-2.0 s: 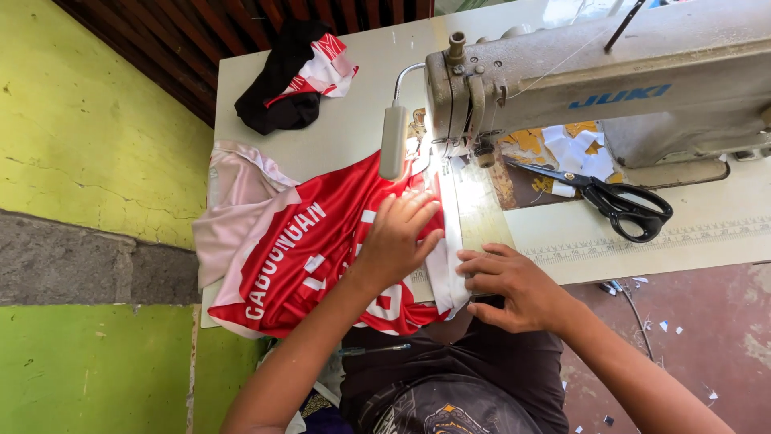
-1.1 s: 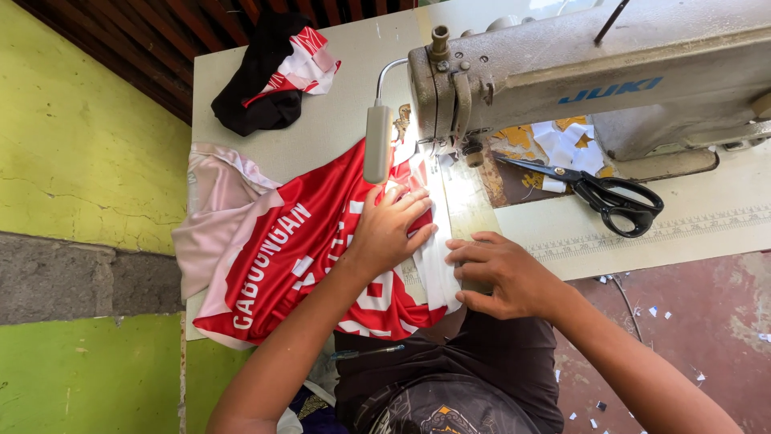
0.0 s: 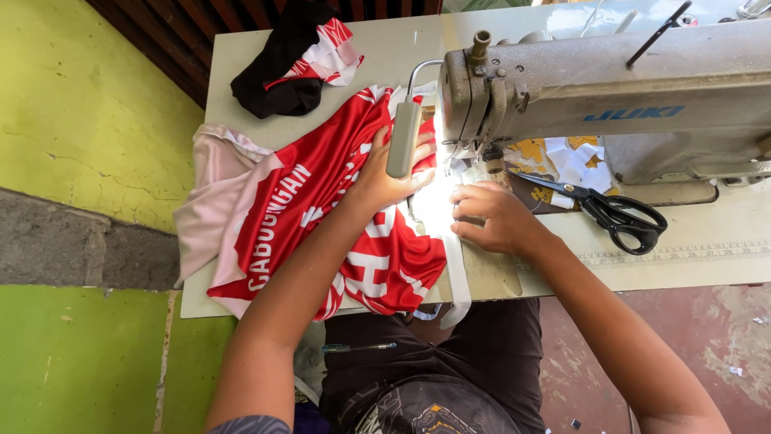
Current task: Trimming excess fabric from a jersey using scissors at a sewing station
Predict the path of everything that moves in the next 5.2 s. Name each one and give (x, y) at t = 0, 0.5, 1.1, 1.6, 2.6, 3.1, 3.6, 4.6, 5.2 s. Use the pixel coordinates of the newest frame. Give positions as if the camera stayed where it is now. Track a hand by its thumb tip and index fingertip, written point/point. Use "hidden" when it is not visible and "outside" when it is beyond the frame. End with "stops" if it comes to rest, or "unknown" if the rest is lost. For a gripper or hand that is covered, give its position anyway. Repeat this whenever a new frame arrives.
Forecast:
red and white jersey: (316, 207) (326, 210) (325, 215) (336, 224) (344, 224) (343, 225) (332, 228) (331, 218) (326, 201)
white fabric binding strip: (458, 271) (473, 254) (519, 271) (464, 277) (455, 280) (464, 287) (459, 276) (459, 264) (456, 265)
left hand: (432, 173)/(434, 147) (385, 309)/(387, 290) (372, 269)/(380, 262) (441, 252)/(439, 222) (451, 296)/(462, 289) (455, 313)/(472, 299) (453, 252)/(450, 226) (451, 228)/(445, 200) (442, 198)/(440, 174)
right hand: (452, 226)/(458, 221) (475, 193)/(469, 196) (536, 290)/(523, 304) (465, 311)/(470, 323) (468, 313)/(464, 288) (476, 318)/(466, 296) (476, 315)/(466, 298) (470, 284)/(462, 270) (462, 251)/(452, 240)

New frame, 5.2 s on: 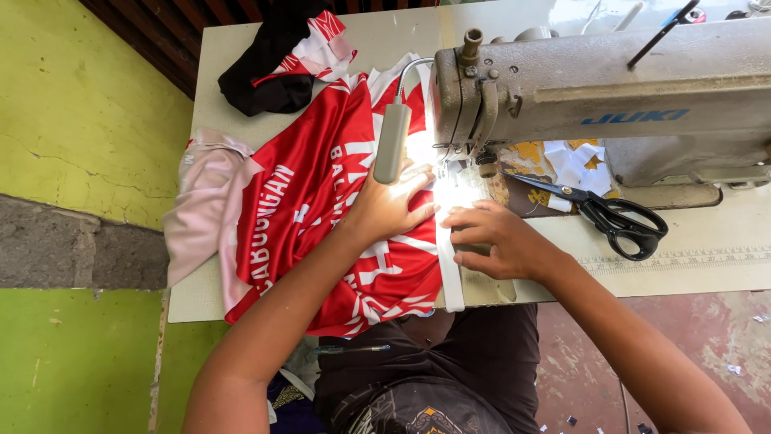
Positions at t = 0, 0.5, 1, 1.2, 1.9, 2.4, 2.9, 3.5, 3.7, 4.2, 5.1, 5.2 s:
red and white jersey: (316, 205) (311, 201) (307, 204) (311, 203) (324, 203) (330, 201) (326, 178) (332, 203) stops
white fabric binding strip: (449, 271) (452, 273) (463, 256) (479, 259) (471, 265) (520, 263) (536, 267) (518, 266) (483, 285) (436, 277) (458, 297) (458, 297)
left hand: (436, 201)/(433, 177) (431, 182)/(429, 154) (416, 284)/(420, 270) (418, 278)/(416, 274) (434, 268)/(431, 228) (428, 263)/(415, 247) (381, 241)/(384, 245) (456, 284)/(458, 251) (461, 281)/(455, 244) (436, 265)/(445, 251) (453, 309)/(461, 298) (453, 309)/(460, 298)
right hand: (455, 259)/(445, 246) (448, 229)/(446, 223) (468, 191)/(463, 194) (475, 212)/(469, 217) (478, 287)/(465, 267) (518, 250)/(500, 235) (536, 254)/(514, 243) (518, 260)/(496, 259) (483, 317)/(469, 329) (473, 303)/(460, 277) (462, 328)/(455, 302) (464, 326)/(453, 300)

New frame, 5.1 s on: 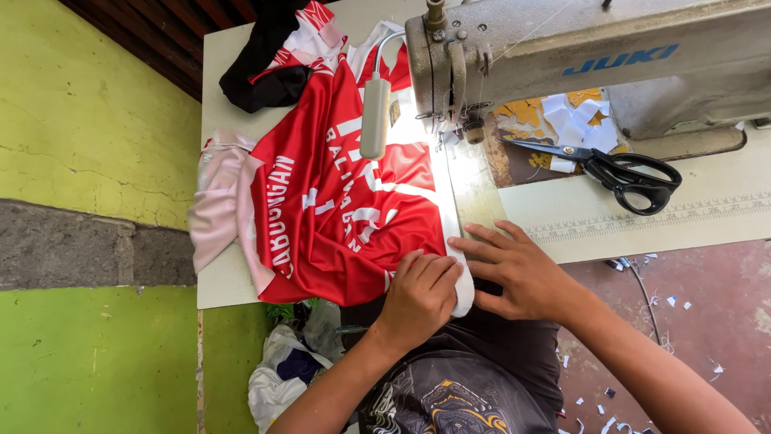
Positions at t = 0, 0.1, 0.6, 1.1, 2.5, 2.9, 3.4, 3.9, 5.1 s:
red and white jersey: (331, 187) (331, 186) (322, 184) (320, 183) (305, 167) (309, 169) (313, 168) (317, 172) (306, 162)
white fabric binding strip: (459, 265) (459, 265) (453, 251) (452, 251) (452, 249) (474, 240) (431, 249) (444, 251) (444, 242)
left hand: (454, 276)/(461, 265) (454, 276)/(460, 265) (445, 227)/(442, 200) (443, 227)/(440, 199) (431, 173)/(427, 144) (434, 221)/(439, 203) (424, 214)/(436, 206) (436, 229)/(448, 216) (435, 204)/(435, 181)
right hand: (467, 295)/(459, 271) (468, 294)/(456, 269) (461, 292)/(459, 272) (459, 289)/(458, 272) (443, 214)/(458, 215) (471, 186)/(468, 199) (450, 261)/(452, 257) (460, 232)/(456, 217) (466, 234)/(446, 217)

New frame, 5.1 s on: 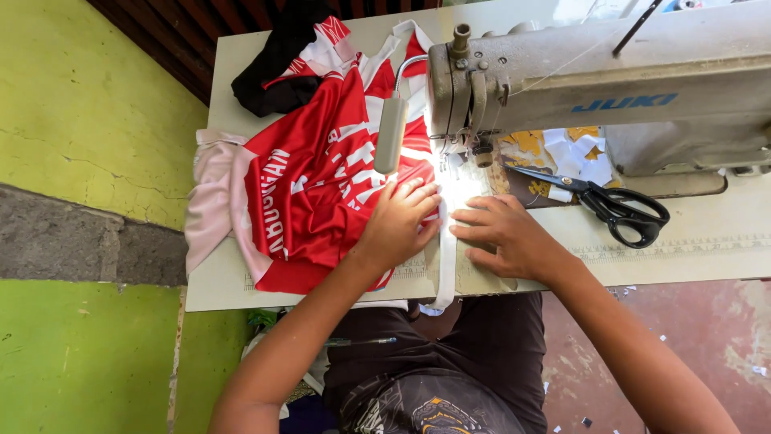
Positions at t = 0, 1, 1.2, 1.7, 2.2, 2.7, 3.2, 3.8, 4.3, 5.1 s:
red and white jersey: (316, 169) (316, 168) (317, 167) (315, 159) (313, 154) (311, 157) (311, 157) (311, 157) (310, 157) (316, 152)
white fabric binding strip: (447, 259) (444, 260) (445, 263) (446, 250) (443, 241) (444, 251) (441, 208) (442, 207) (462, 272) (462, 272)
black-handled scissors: (602, 201) (602, 201) (602, 201) (602, 201) (602, 201) (600, 202) (584, 209) (525, 177) (586, 203) (612, 202)
left hand: (439, 221)/(441, 199) (437, 203)/(438, 182) (438, 192)/(437, 176) (433, 177)/(429, 152) (429, 169)/(431, 137) (448, 231)/(439, 224) (435, 223)/(435, 224) (435, 223)/(432, 232) (426, 203)/(442, 179) (414, 198)/(438, 188)
right hand: (469, 253)/(450, 235) (460, 231)/(454, 219) (461, 220)/(456, 212) (462, 195)/(454, 189) (535, 217)/(516, 196) (639, 215)/(631, 191) (610, 229)/(602, 221) (547, 188)/(549, 197) (609, 229)/(601, 202) (481, 197)/(459, 188)

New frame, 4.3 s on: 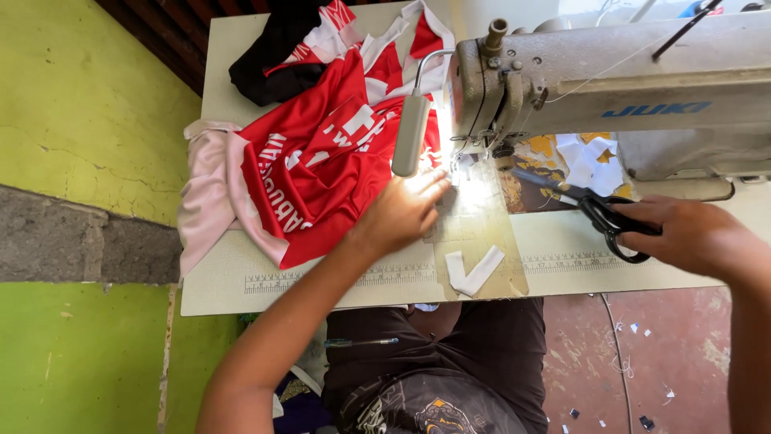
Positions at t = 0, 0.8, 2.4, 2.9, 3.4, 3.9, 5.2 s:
red and white jersey: (316, 157) (321, 151) (316, 149) (314, 152) (303, 175) (286, 216) (282, 216)
black-handled scissors: (596, 209) (624, 209) (624, 209) (624, 209) (625, 216) (619, 241) (417, 270)
left hand: (434, 205)/(451, 181) (421, 200)/(446, 190) (440, 141)/(432, 127) (425, 112)/(426, 101) (372, 142)/(369, 136) (361, 198)/(356, 210) (364, 194)/(363, 215)
right hand: (620, 237)/(610, 208) (490, 201)/(467, 190) unknown

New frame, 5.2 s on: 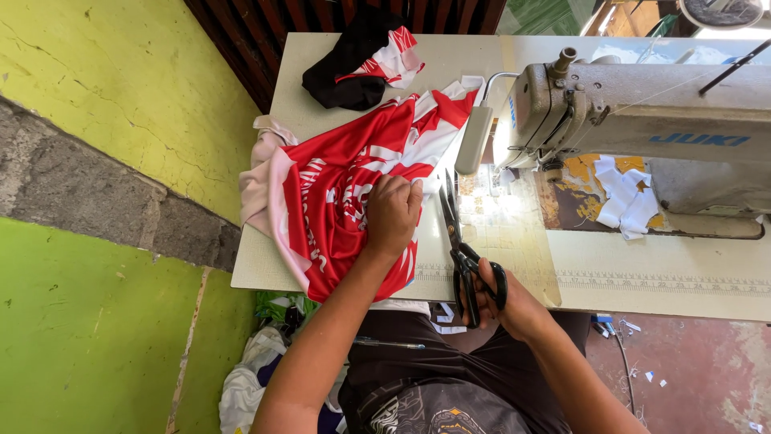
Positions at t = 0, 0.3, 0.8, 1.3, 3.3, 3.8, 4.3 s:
red and white jersey: (343, 193) (344, 193) (353, 203) (372, 216) hidden (347, 214) (349, 214)
black-handled scissors: (463, 253) (464, 259) (547, 287) (599, 226) (596, 216) stops
bunched white cloth: (404, 306) (404, 306) (404, 306) (404, 306) (404, 306) (366, 355) hidden
left hand: (419, 182)/(413, 204) (419, 182)/(413, 204) (439, 229)/(421, 251) (384, 227)/(355, 192) unknown
right hand: (481, 260)/(459, 298) (478, 269)/(465, 300) (551, 304)/(544, 315) (585, 252)/(616, 260) (375, 332)/(359, 320) (393, 353)/(393, 350) unknown

